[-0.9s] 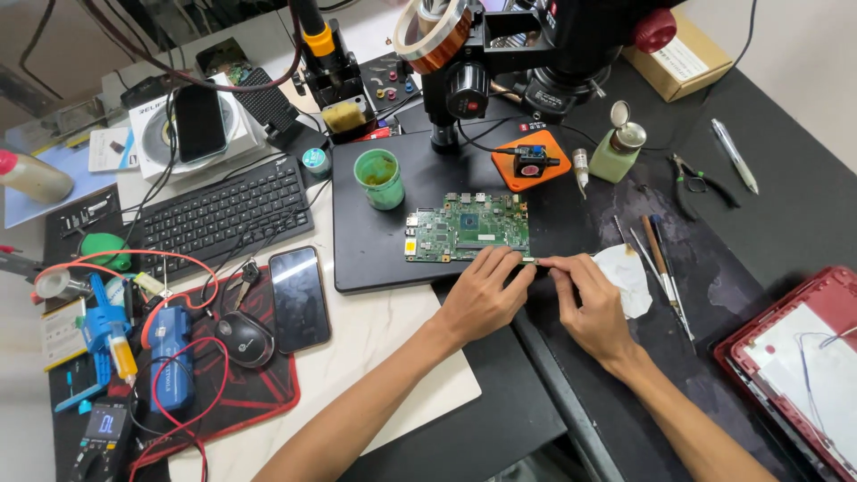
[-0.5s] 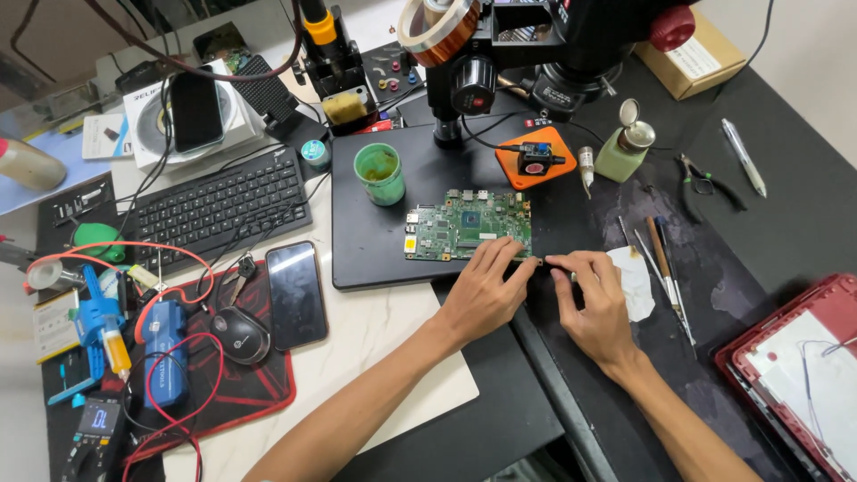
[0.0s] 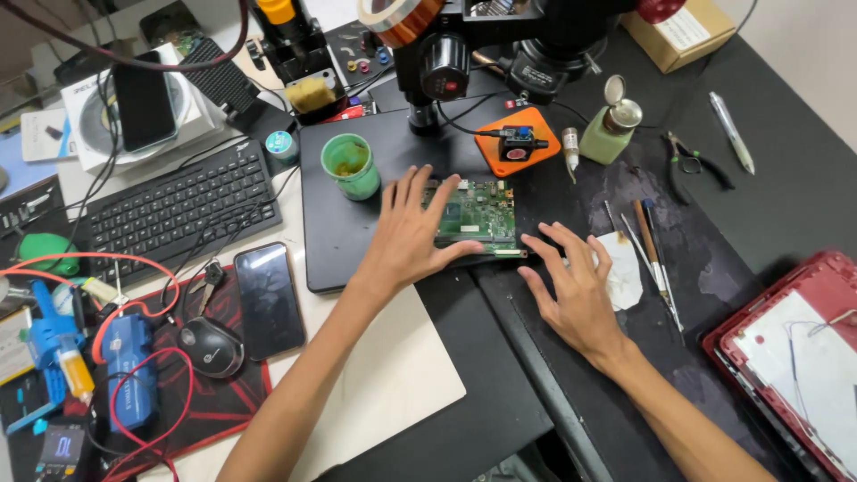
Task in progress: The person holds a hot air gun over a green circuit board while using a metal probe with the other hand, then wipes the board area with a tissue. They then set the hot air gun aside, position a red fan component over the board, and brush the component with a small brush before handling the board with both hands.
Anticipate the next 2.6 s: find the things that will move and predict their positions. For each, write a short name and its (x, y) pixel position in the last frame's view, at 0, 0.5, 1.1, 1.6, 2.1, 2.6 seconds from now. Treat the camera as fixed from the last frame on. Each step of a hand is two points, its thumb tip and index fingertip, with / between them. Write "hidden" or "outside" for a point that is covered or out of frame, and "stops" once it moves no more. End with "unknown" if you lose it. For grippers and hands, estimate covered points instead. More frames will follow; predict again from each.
green circuit board: (455, 220) (455, 220) (455, 220) (455, 220) (462, 228) (502, 246)
left hand: (482, 250)/(455, 178) (527, 204)/(498, 131) (523, 238)/(501, 168) (510, 286)/(500, 227) (459, 276)/(433, 200) (481, 290)/(478, 222)
right hand: (525, 274)/(529, 240) (552, 146)/(548, 133) (551, 173)/(548, 148) (527, 274)/(516, 256) (508, 264)/(523, 228) (585, 247)/(596, 206)

